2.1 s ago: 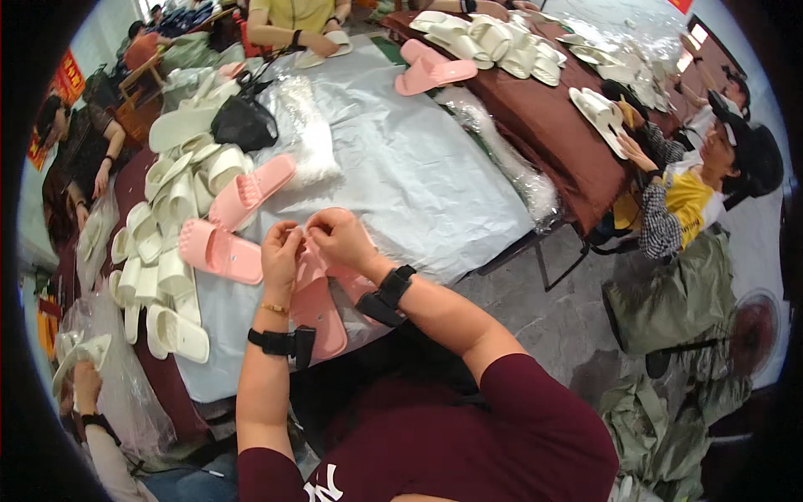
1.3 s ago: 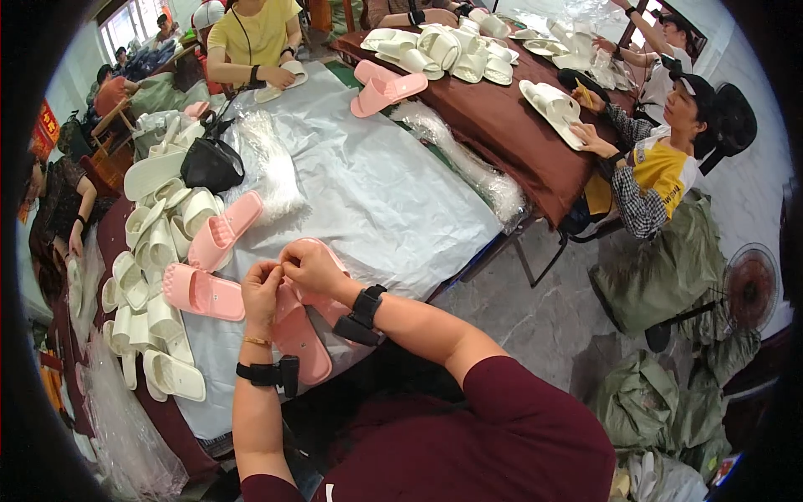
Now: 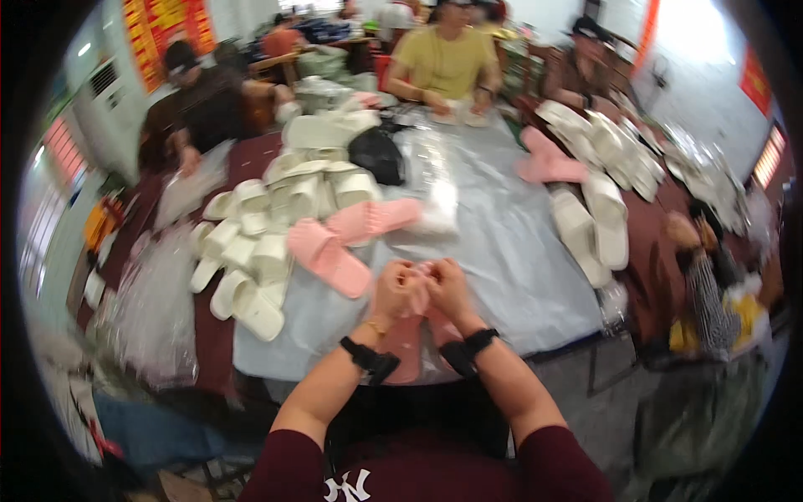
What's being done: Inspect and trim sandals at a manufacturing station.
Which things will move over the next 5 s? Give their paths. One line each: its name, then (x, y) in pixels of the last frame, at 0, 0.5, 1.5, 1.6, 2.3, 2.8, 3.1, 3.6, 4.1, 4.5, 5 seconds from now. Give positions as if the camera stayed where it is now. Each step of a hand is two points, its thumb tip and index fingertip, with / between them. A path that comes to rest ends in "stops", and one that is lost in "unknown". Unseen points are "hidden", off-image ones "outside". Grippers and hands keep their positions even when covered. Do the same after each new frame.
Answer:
pink slide sandal: (404, 339) (390, 317) (381, 269) (370, 261) (253, 230) stops
pink slide sandal: (440, 326) (450, 314) (412, 309) (402, 302) (280, 251) stops
smooth white slide sandal: (577, 235) (588, 224) (595, 217) (595, 214) (428, 323) (415, 332) (392, 321) (402, 328) stops
smooth white slide sandal: (607, 220) (628, 216) (623, 191) (623, 188) (447, 276) (455, 300) (451, 309) (453, 318) stops
thin clear plastic tie: hidden hidden hidden hidden hidden hidden hidden hidden hidden (438, 221) (444, 237)
left hand: (413, 277)/(409, 278) (414, 327)/(405, 321) (387, 295)/(387, 290) (374, 291)/(376, 284) (402, 329)/(380, 283) (397, 320)/(393, 287) (361, 307)/(357, 276) (427, 313)/(414, 272) (434, 312)/(423, 276) stops
right hand: (427, 277)/(430, 274) (581, 232)/(592, 220) (621, 217)/(624, 201) (623, 216)/(627, 199) (461, 295)/(469, 281) (479, 282)/(482, 267) (462, 292)/(461, 285) (476, 261)/(469, 254) (450, 228)/(445, 222) (447, 226)/(447, 227) (449, 242)/(448, 241)

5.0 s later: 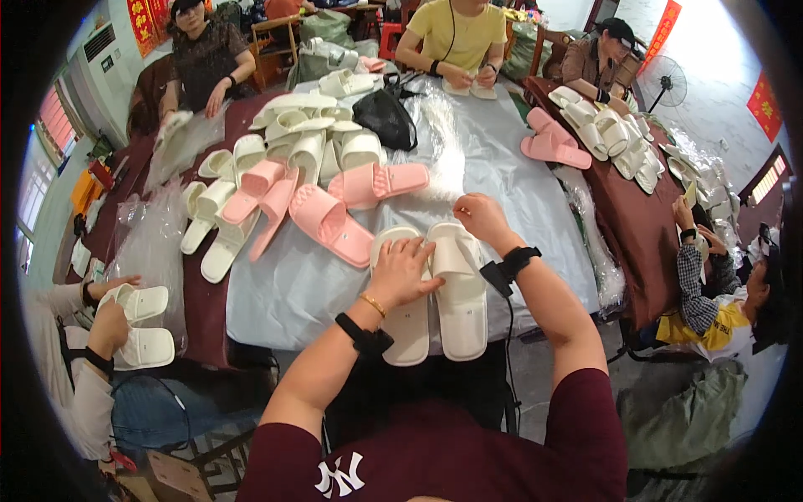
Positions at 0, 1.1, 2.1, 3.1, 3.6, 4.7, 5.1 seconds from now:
thin clear plastic tie: (454, 207) (449, 300) (437, 354) (440, 327) (439, 329) (416, 287) (422, 292)
left hand: (440, 281)/(431, 245) (456, 316)/(461, 315) (417, 311)/(416, 329) (362, 473)/(498, 383) (422, 409)/(500, 379) (376, 236)/(374, 238) (369, 237)/(368, 240)
right hand: (459, 213)/(458, 212) (457, 296)/(450, 295) (462, 371)/(461, 379) (445, 323)/(439, 332) (446, 323)/(440, 334) (462, 326)/(454, 334) (481, 337)/(473, 344)

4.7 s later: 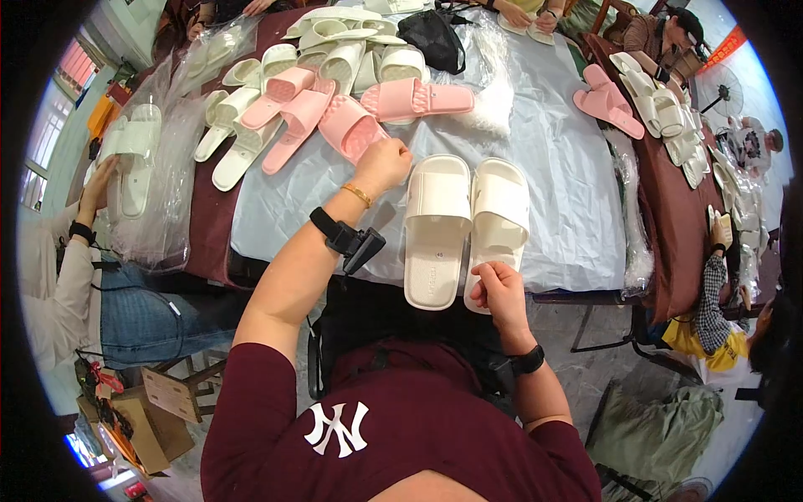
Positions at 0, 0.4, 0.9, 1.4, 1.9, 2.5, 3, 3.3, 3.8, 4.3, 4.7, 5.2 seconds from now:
thin clear plastic tie: (442, 216) (447, 222) (440, 205) (438, 205) (467, 200) (465, 222) (499, 221) (475, 221) (469, 230) (492, 208) (493, 213) (496, 213)
left hand: (407, 155)/(404, 157) (399, 155)/(397, 159) (425, 158)/(415, 161) (418, 161)/(416, 154) (461, 149)/(461, 148) (484, 184)/(481, 179) (502, 184)/(502, 186) (484, 179)/(482, 177) (489, 178)/(487, 177) (496, 173)/(493, 172) (512, 188)/(509, 185) (509, 187)/(507, 190)
right hand: (483, 268)/(473, 275) (502, 284)/(492, 291) (457, 241)/(450, 250) (450, 246)/(445, 252) (474, 255)/(472, 251) (449, 268)/(450, 264) (501, 264)/(499, 255) (474, 261)/(474, 256) (453, 282)/(450, 278) (495, 245)/(493, 237) (485, 250)/(486, 246) (489, 257)/(488, 248)

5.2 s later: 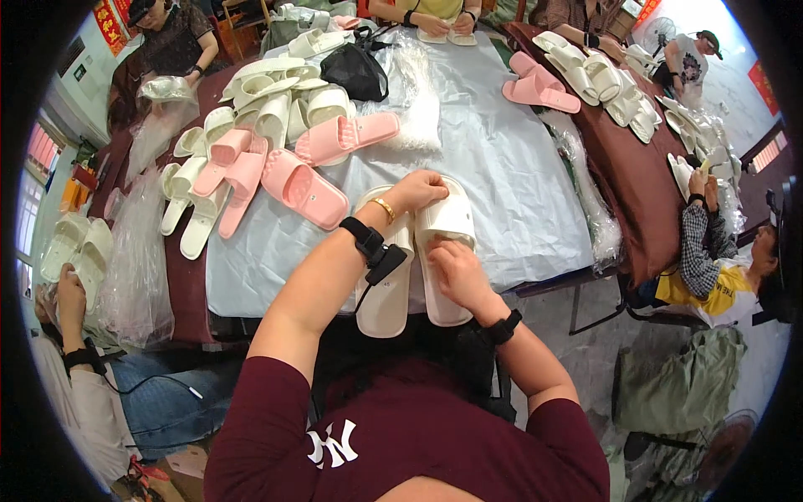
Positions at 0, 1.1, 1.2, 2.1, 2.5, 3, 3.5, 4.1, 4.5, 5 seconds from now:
thin clear plastic tie: (438, 223) (424, 193) (423, 193) (420, 189) (421, 191) (422, 189) (429, 196) (436, 191) stops
left hand: (446, 195)/(446, 198) (421, 191)/(421, 193) (419, 194)/(418, 196) (417, 185)/(422, 184) (416, 187)/(422, 184) (415, 189)/(421, 189) (423, 198)/(428, 198) (430, 194)/(432, 193) stops
right hand: (439, 268)/(435, 259) (429, 193)/(426, 188) (428, 192)/(425, 186) (428, 192)/(425, 189) (426, 193)/(426, 192) (429, 195)/(431, 183) (432, 199)/(440, 175) (441, 195)/(446, 175) stops

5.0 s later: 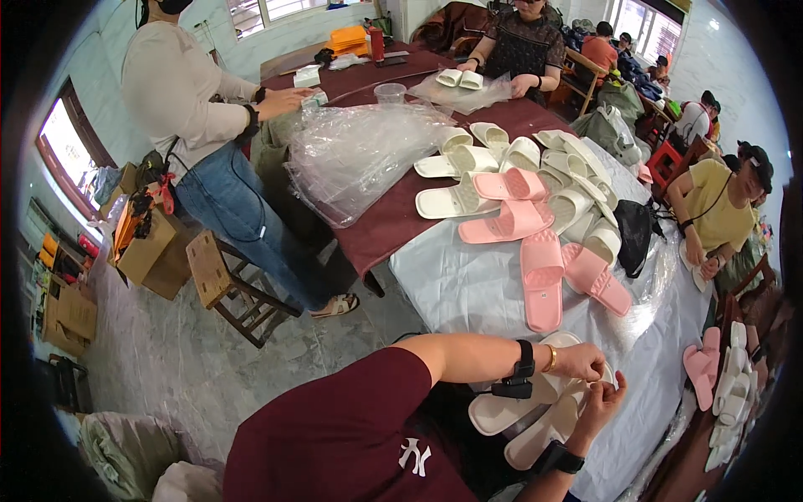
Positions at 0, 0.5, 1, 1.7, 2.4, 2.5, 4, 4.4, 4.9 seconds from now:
pink slide sandal: (542, 280) (542, 280) (542, 280) (542, 280) (542, 280) (542, 280) (542, 280) (542, 280) (532, 252)
smooth white slide sandal: (521, 389) (521, 389) (521, 389) (521, 389) (521, 389) (529, 382) (515, 201) (493, 171) (493, 171)
smooth white slide sandal: (553, 420) (553, 420) (553, 420) (553, 420) (553, 420) (553, 420) (552, 262) (524, 200) (524, 200)
left hand: (594, 379)/(595, 378) (593, 381)/(591, 378) (595, 377)/(593, 378) (587, 378)/(588, 373) (535, 409)/(531, 393) (529, 408)/(522, 390) (559, 241)/(533, 238) (550, 303)/(565, 283) (529, 309)/(536, 299)
right hand: (599, 383)/(617, 372) (597, 384)/(613, 373) (599, 381)/(612, 374) (590, 380)/(605, 369) (610, 413)/(617, 404) (605, 414)/(609, 405) (588, 413)/(582, 408) (584, 412)/(580, 408) (581, 412)/(577, 407)

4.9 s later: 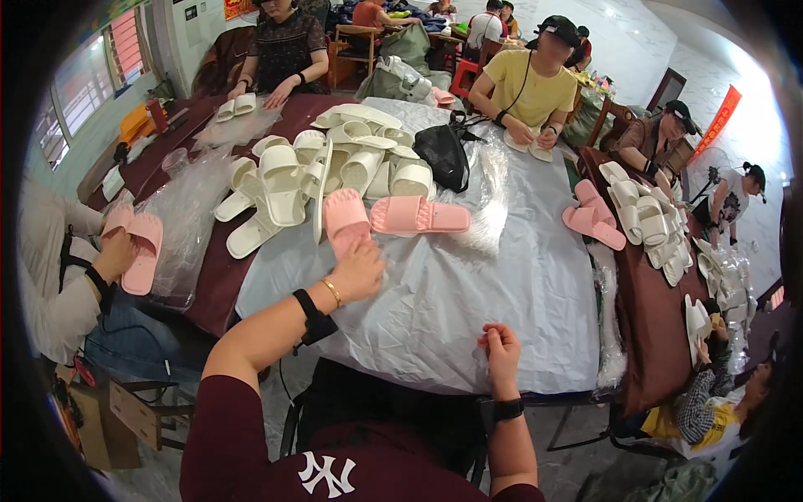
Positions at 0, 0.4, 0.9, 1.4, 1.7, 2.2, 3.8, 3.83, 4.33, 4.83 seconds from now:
pink slide sandal: (349, 230) (338, 217) stops
textured white slide sandal: hidden hidden (604, 310) (604, 310) (604, 310) (605, 309) (415, 319) (412, 319) (419, 324) (411, 324)
textured white slide sandal: (696, 326) (696, 326) (696, 326) (696, 326) (696, 326) (643, 296) (471, 315) (471, 315) (472, 319) (467, 330)
left hand: (377, 278)/(378, 266) (343, 267)/(346, 260) (376, 322)/(385, 309) (363, 330)/(369, 320) (370, 337)/(374, 326) (369, 341)/(373, 331) (398, 326)/(396, 309) (396, 327)/(392, 307) (405, 317)/(397, 304) (441, 323)/(436, 281)
right hand: (492, 330)/(485, 329) (502, 328)/(495, 326) (623, 337)/(625, 332) (627, 343)/(621, 348) (631, 339)/(632, 350) (642, 327)/(631, 335) (469, 390)/(458, 399) (462, 396)/(453, 406) (493, 319)/(501, 295) (508, 294)/(502, 275)

